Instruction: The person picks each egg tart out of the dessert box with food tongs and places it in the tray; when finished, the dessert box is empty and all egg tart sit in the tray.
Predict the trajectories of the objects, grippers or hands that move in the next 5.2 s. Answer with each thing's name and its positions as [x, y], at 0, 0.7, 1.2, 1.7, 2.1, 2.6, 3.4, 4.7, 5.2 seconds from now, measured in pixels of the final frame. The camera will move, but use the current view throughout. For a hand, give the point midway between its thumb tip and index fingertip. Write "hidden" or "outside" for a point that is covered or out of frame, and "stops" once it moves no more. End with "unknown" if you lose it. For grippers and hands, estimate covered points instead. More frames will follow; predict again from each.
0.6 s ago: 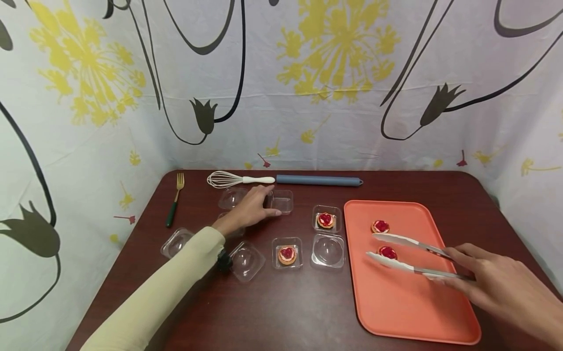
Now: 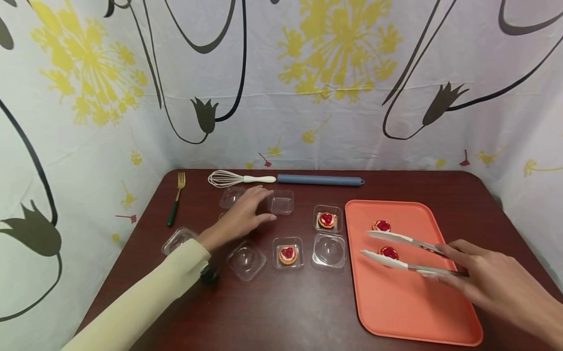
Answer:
metal tongs with white tips: [420, 256] [408, 251] [401, 250] [379, 247] [353, 246] [333, 245] [322, 243] [345, 231] [377, 227]
egg tart with red topping: [288, 255] [288, 255] [288, 255] [288, 255] [288, 255] [288, 255] [288, 253] [304, 236] [330, 227]
left hand: [280, 204] [283, 241] [286, 252] stops
right hand: [437, 268] [425, 259] [418, 257] [398, 254] [369, 251] [351, 251] [341, 248] [361, 239] [393, 235]

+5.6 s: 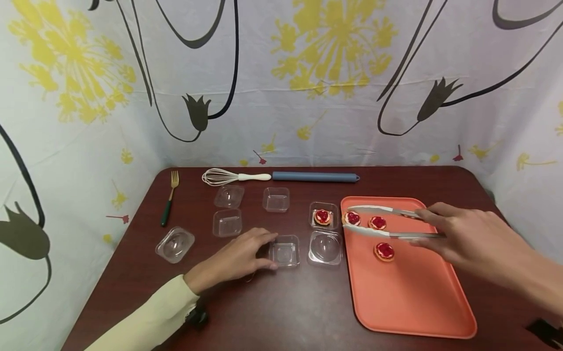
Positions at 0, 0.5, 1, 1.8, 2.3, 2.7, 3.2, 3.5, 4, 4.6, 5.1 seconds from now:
metal tongs with white tips: [401, 224] [432, 228] [447, 242] [450, 250] [450, 250] [453, 248] [453, 246] [454, 244] [452, 241] [451, 241] [444, 235]
egg tart with red topping: [352, 219] [383, 218] [397, 230] [401, 239] stops
right hand: [419, 233] [456, 236] [465, 251] [471, 259] [470, 260] [471, 257] [472, 255] [473, 254] [468, 249] [468, 250] [464, 244]

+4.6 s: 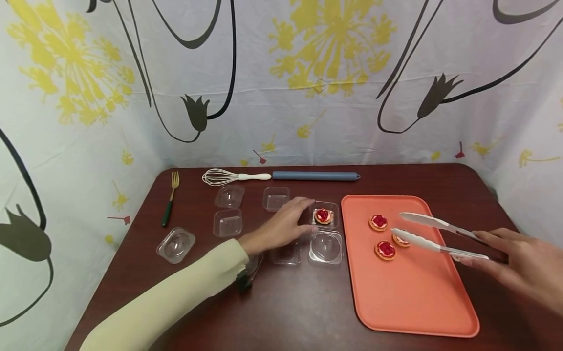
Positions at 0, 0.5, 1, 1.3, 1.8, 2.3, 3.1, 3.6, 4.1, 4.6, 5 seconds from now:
metal tongs with white tips: [452, 239] [445, 233] [426, 226] [404, 220] [381, 214] [363, 212] [357, 211] [378, 207] [415, 208] [437, 219] [441, 222]
egg tart with red topping: [323, 215] [323, 215] [323, 215] [323, 215] [323, 215] [323, 215] [323, 215] [336, 207] [372, 204] [396, 210] [399, 214]
right hand: [470, 248] [466, 242] [443, 233] [418, 228] [394, 220] [379, 218] [371, 218] [389, 212] [432, 215] [458, 226] [461, 230]

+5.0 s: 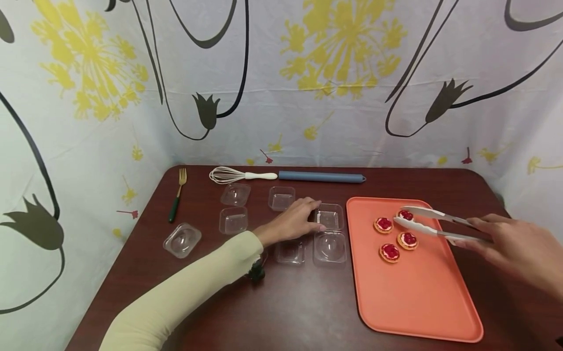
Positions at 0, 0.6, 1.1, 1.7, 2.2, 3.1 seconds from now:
metal tongs with white tips: [447, 226] [445, 227] [445, 225] [452, 220] [461, 223] [476, 229]
left hand: [329, 214] [328, 214] [329, 214] [329, 214] [327, 212] [315, 207]
right hand: [468, 235] [463, 235] [465, 233] [466, 235] [474, 238] [484, 234]

